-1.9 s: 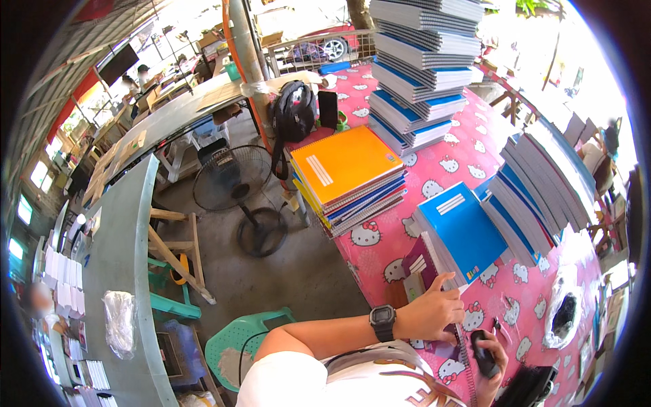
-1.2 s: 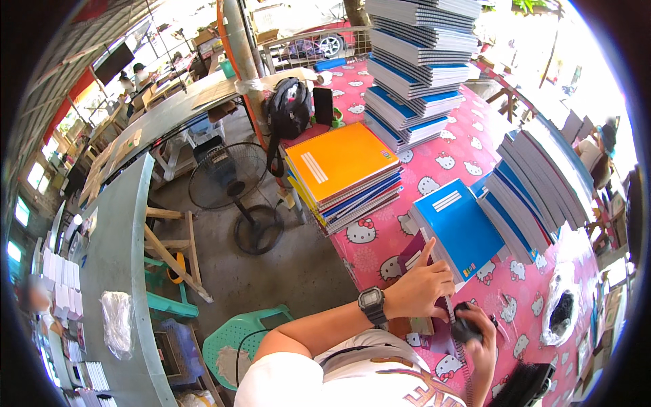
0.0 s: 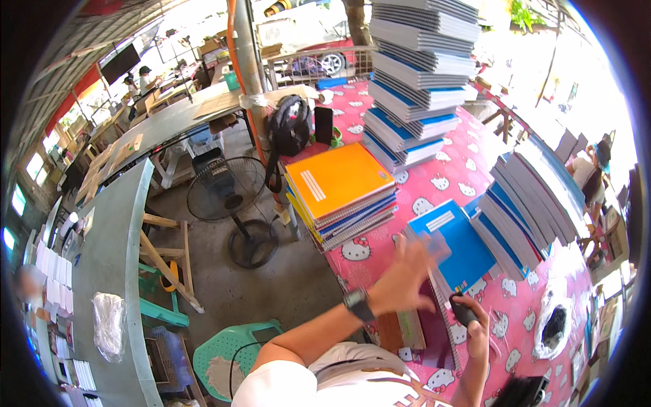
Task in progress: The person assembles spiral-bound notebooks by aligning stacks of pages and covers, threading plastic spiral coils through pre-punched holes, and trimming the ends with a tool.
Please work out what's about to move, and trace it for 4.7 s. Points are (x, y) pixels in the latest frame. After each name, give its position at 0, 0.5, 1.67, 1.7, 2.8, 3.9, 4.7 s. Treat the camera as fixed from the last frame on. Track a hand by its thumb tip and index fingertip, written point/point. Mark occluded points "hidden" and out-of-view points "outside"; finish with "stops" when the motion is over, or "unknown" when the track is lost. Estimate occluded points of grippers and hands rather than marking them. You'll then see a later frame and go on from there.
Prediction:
maroon notebook: (434, 319) (428, 309) (432, 321) (431, 321) (487, 338) (403, 252) (334, 173)
black rubber pad: (464, 310) (440, 305) (433, 272) (437, 275) (456, 343) stops
black spiral coil: (448, 326) (447, 319) (449, 323) (441, 321) (493, 341) (417, 232) (355, 198)
left hand: (430, 302)/(441, 244) (417, 276)/(420, 247) (407, 263)/(414, 251) (406, 263)/(413, 251) (456, 328)/(462, 320) (335, 167)/(344, 169) (360, 203)/(363, 175)
right hand: (452, 318)/(447, 304) (442, 308)/(440, 289) (442, 283)/(439, 266) (438, 284)/(447, 267) (459, 340)/(473, 324) (524, 342)/(537, 327) (440, 318)/(456, 310)

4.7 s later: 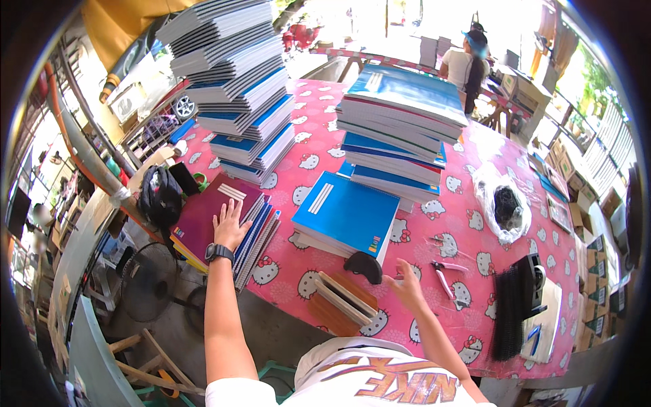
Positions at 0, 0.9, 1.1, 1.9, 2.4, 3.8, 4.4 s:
light blue notebook: (347, 214) (352, 207) (351, 207) (356, 227) (383, 265) (362, 286) (358, 286)
slotted wooden stand: (343, 302) (343, 302) (350, 302) (372, 305) stops
bunch of black spiral coils: (508, 312) (508, 312) (508, 312) (508, 312) (508, 312) (499, 302) (493, 281)
left hand: (252, 224)/(241, 199) (346, 240)/(347, 232) (347, 239)/(347, 231) (339, 246)/(336, 228) (328, 270)/(323, 262) (287, 246)/(294, 248) (284, 253)/(294, 246)
right hand: (384, 279)/(397, 262) (376, 311)/(383, 288) (368, 318)/(371, 293) (386, 251)/(388, 244) (431, 294)/(430, 285) (474, 302)/(501, 282) (481, 276)/(487, 266)

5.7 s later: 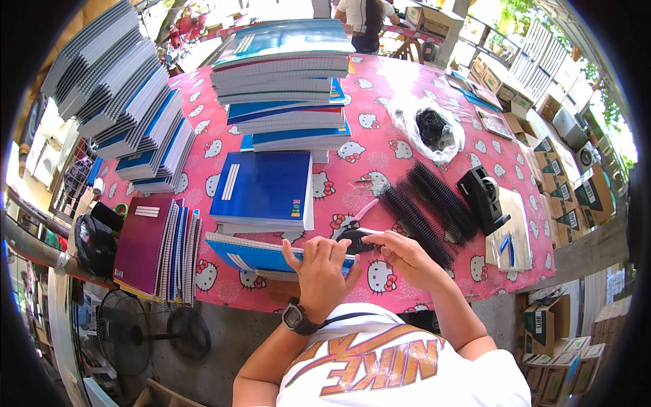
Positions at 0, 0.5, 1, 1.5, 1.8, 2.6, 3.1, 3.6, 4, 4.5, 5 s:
black spiral coil: (392, 242) (383, 257) (405, 254) (401, 260) (400, 259) (400, 258) (390, 270) (385, 269) (387, 284) (390, 294) (385, 301)
left hand: (359, 259)/(345, 243) (343, 270)/(348, 263) (342, 271)/(344, 272) (342, 270)/(346, 269) (345, 265)/(346, 265) (342, 274)/(340, 278) (338, 282)/(338, 289) (343, 271)/(342, 266) (351, 287)/(351, 279) (357, 290)/(350, 285) (354, 293)/(351, 283)
right hand: (381, 254)/(365, 236) (373, 263)/(358, 255) (374, 271)/(354, 263) (366, 269)/(356, 259) (364, 265)/(355, 254) (365, 274)/(354, 264) (361, 284)/(352, 275) (363, 277)/(353, 265) (368, 255)/(363, 236) (360, 244)/(365, 221) (355, 261)/(347, 229)

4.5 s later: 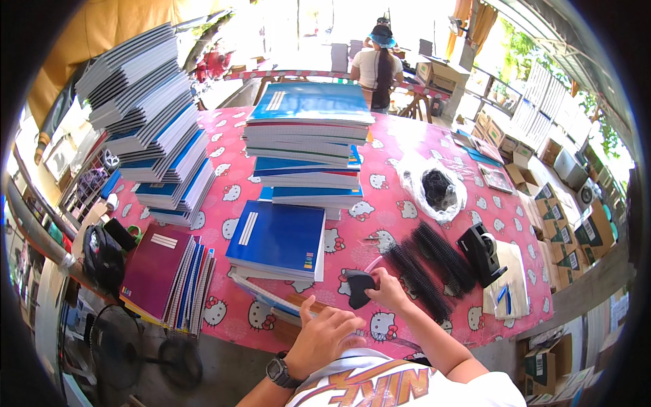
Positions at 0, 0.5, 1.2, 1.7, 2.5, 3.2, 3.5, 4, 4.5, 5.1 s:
light blue notebook: (290, 308) (287, 309) (293, 310) (290, 311) (292, 311) (294, 312) (308, 300) (317, 317) (320, 315) (314, 316)
black rubber pad: (359, 289) (355, 294) (363, 309) (363, 301) (344, 311) (324, 306) (337, 297) (342, 301) (341, 287) (327, 306)
black spiral coil: (392, 340) (388, 346) (376, 336) (369, 330) (368, 331) (367, 330) (377, 314) (371, 325) (360, 312) (348, 325)
left hand: (362, 336)/(356, 332) (359, 338)/(357, 330) (334, 330)/(325, 320) (328, 323)/(315, 309) (326, 323)/(297, 289) (320, 320)/(280, 280) (288, 302)/(249, 275) (318, 320)/(311, 310) (309, 309)/(291, 284) (294, 307)/(281, 298)
right hand: (365, 296)/(371, 276) (359, 311)/(353, 282) (379, 330)/(358, 315) (376, 311)/(358, 302) (346, 313)/(338, 300) (330, 307)/(319, 296) (356, 289)/(325, 290) (359, 321)/(342, 301) (343, 305)/(334, 289) (337, 315)/(319, 301)

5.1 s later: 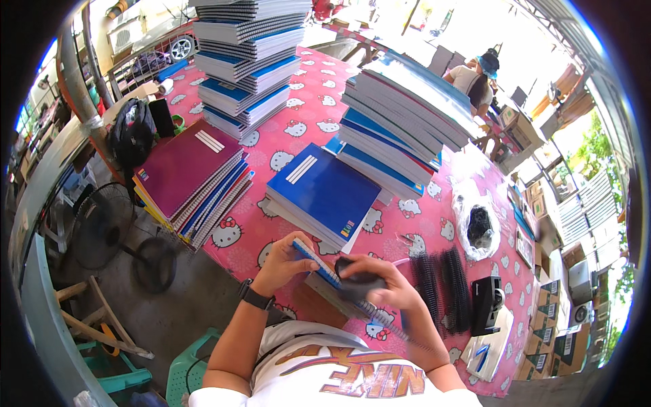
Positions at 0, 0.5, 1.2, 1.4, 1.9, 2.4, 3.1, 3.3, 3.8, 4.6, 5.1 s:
light blue notebook: (334, 285) (334, 287) (338, 293) (337, 294) (417, 293) (396, 307) (197, 147) (179, 159) (177, 150) (185, 167) (193, 169)
black rubber pad: (358, 281) (343, 267) (339, 254) (336, 264) (364, 263) stops
black spiral coil: (368, 308) (362, 304) (361, 301) (360, 301) (388, 278) (371, 286) (246, 110) (214, 116) hidden hidden hidden
left hand: (319, 266)/(309, 252) (312, 261)/(306, 250) (298, 250)/(298, 241) (301, 252)/(302, 243) (360, 274)/(359, 260) (363, 291)/(366, 278) (120, 152)/(132, 154) (119, 168)/(106, 167) (210, 186)/(195, 154) (212, 184)/(204, 169) (322, 234)/(333, 221)
right hand: (366, 295)/(348, 273) (348, 276)/(339, 257) (337, 261)/(332, 244) (342, 271)/(328, 249) (380, 294)/(393, 259) (368, 294)/(382, 285) (457, 276)/(457, 264) (427, 279)/(430, 267) (409, 291)/(412, 280) (385, 301)/(387, 289) (365, 314)/(369, 295)

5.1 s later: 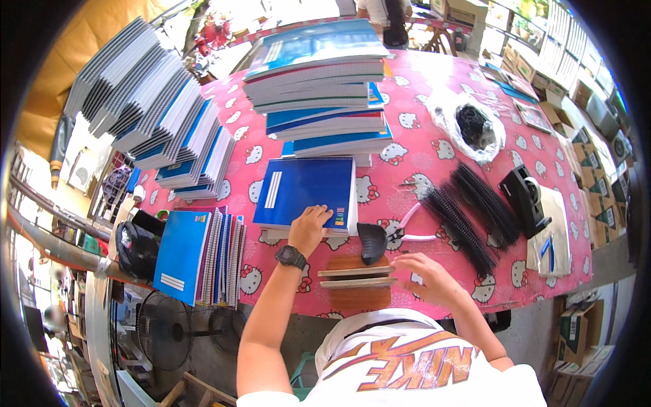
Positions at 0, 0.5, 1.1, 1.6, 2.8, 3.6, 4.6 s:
dark blue notebook: (305, 193) (308, 191) (357, 236) (368, 257) (325, 271) stops
black spiral coil: hidden hidden hidden hidden hidden (442, 224) (435, 276)
left hand: (329, 229)/(331, 211) (327, 225)/(327, 214) (374, 283)/(379, 264) (307, 266)/(302, 261) (266, 260)/(263, 248) (406, 277)/(392, 258) (394, 289)/(397, 283)
right hand: (400, 284)/(394, 264) (402, 267)/(398, 251) (389, 235)/(382, 225) (419, 268)/(416, 252) (399, 275)/(391, 264) (445, 238)/(442, 219) (419, 283)/(409, 275)

